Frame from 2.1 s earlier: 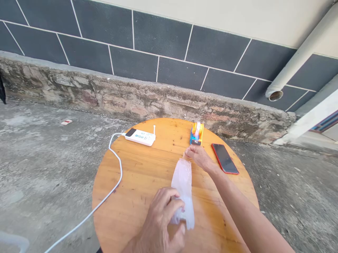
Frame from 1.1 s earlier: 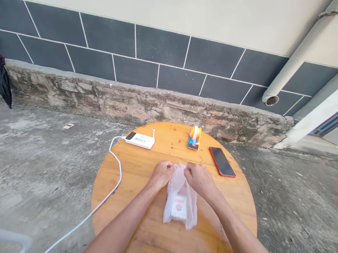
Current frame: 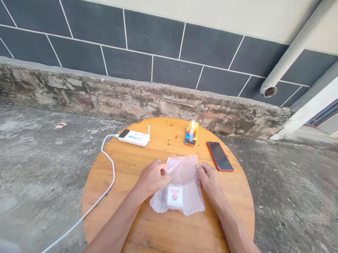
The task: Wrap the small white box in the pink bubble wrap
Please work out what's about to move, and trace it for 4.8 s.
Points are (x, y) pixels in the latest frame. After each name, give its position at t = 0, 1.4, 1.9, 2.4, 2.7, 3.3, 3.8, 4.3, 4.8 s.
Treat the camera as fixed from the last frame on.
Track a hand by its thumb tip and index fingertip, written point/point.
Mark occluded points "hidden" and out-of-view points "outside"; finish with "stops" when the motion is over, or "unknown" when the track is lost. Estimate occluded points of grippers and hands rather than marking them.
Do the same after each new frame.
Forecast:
pink bubble wrap sheet: (180, 185) (169, 183) (170, 202) (165, 205) (165, 205) (165, 205) (165, 205) (165, 202) (170, 201)
small white box with red logo: (175, 197) (175, 197) (175, 197) (175, 197) (170, 193) (221, 196) stops
left hand: (164, 175)/(164, 178) (152, 168)/(152, 172) (152, 168)/(153, 172) (152, 169)/(153, 172) (153, 169)/(152, 172) (152, 168)/(153, 171) (153, 166)/(153, 170) (159, 168)/(160, 166) (160, 208)/(168, 192)
right hand: (197, 165)/(198, 173) (182, 202)/(179, 206) (182, 251)/(174, 246) (186, 216)/(176, 203) (178, 199)/(171, 176) (223, 199)/(220, 182) (192, 206)/(183, 193) (178, 210)/(175, 191) (187, 215)/(184, 194)

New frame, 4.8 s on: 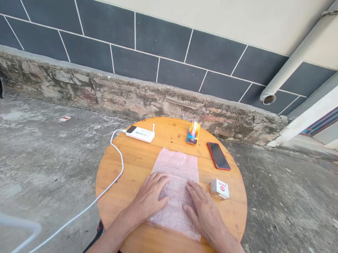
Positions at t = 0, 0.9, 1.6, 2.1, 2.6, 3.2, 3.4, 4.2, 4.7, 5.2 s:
left hand: (164, 196)/(172, 183) (164, 198)/(167, 171) (163, 197)/(169, 172) (162, 198)/(168, 172) (163, 197)/(170, 174) (173, 198)/(181, 177) (164, 200)/(170, 177) (156, 202)/(165, 188) (155, 203)/(164, 187) (154, 202)/(162, 186)
right hand: (188, 204)/(186, 186) (181, 185)/(178, 175) (178, 177)/(178, 166) (192, 178)/(192, 170) (184, 188)/(182, 178) (183, 190)/(182, 177) (183, 190)/(182, 177) (184, 177)/(182, 169) (189, 192)/(187, 182) (231, 198)/(236, 186)

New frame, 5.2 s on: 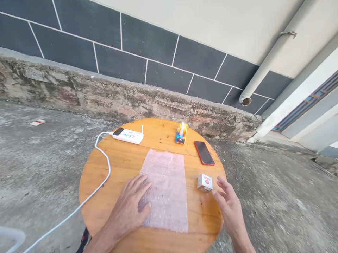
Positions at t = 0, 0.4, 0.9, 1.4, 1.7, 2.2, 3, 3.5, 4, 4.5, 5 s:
small white box with red logo: (205, 182) (205, 183) (190, 189) (163, 179) stops
right hand: (214, 189)/(218, 178) (206, 187)/(208, 175) (198, 186)/(197, 176) (166, 185)/(169, 170) (163, 186)/(165, 171) (163, 187)/(166, 172) (164, 187)/(165, 171) (163, 188)/(166, 171) (172, 189)/(173, 171) (165, 186)/(166, 170) (165, 186)/(166, 170)

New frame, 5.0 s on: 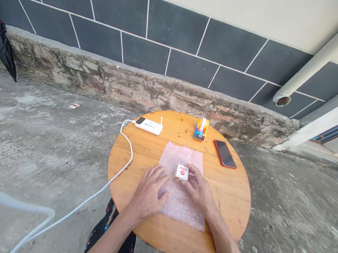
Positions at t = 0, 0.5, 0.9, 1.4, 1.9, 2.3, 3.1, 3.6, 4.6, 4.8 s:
pink bubble wrap sheet: (178, 186) (178, 186) (179, 182) (181, 177) (185, 177) (184, 172) (185, 174) (183, 175) (182, 172) (181, 172)
small white box with red logo: (182, 173) (182, 173) (182, 173) (182, 173) (182, 173) (183, 176) (182, 184) (180, 185) stops
left hand: (162, 191)/(171, 180) (162, 190)/(170, 178) (157, 182)/(166, 175) (166, 204)/(177, 192) (173, 191)/(177, 196) (176, 184)/(179, 189) (179, 181)/(183, 181) (177, 178)/(179, 173) (167, 176)/(170, 171) (156, 178)/(158, 173)
right hand: (184, 181)/(186, 165) (190, 190)/(190, 175) (186, 219)/(178, 221) (192, 208)/(188, 215) (198, 179)/(193, 177) (188, 174)/(183, 171) (196, 174)/(188, 177) (198, 182)/(195, 176) (187, 190)/(177, 183) (187, 189)/(178, 183)

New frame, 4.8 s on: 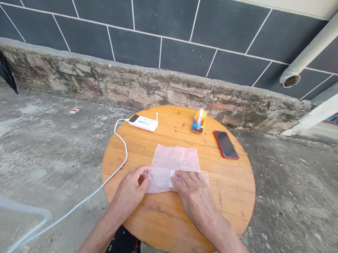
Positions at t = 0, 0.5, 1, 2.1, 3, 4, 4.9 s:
pink bubble wrap sheet: (176, 169) (175, 168) (175, 170) (180, 169) (182, 167) (184, 166) (184, 165)
left hand: (150, 176)/(152, 171) (147, 199)/(143, 188) (160, 182)/(159, 185) (168, 180)/(161, 186) (170, 175)/(168, 184) (172, 184)/(178, 178) (174, 184)/(180, 185)
right hand: (182, 185)/(173, 180) (181, 184)/(174, 182) (180, 183)/(174, 182) (177, 185)/(175, 184) (178, 184)/(174, 183) (178, 185)/(174, 183) (181, 184)/(179, 172)

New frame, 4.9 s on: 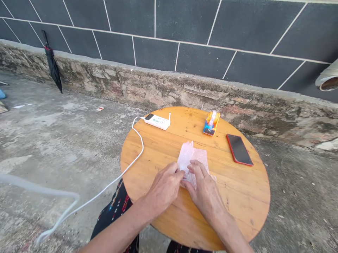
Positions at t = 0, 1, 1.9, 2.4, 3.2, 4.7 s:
pink bubble wrap sheet: (192, 162) (194, 170) (193, 169) (191, 167) (191, 167) (188, 163)
left hand: (181, 178)/(187, 181) (181, 176)/(179, 184) (180, 176)/(179, 184) (181, 176)/(180, 184) (179, 176)/(181, 184) (179, 176)/(182, 179)
right hand: (188, 180)/(187, 168) (217, 182)/(217, 178) (197, 178)/(199, 188) (195, 177)/(197, 183) (195, 177)/(195, 179) (189, 179)/(185, 168)

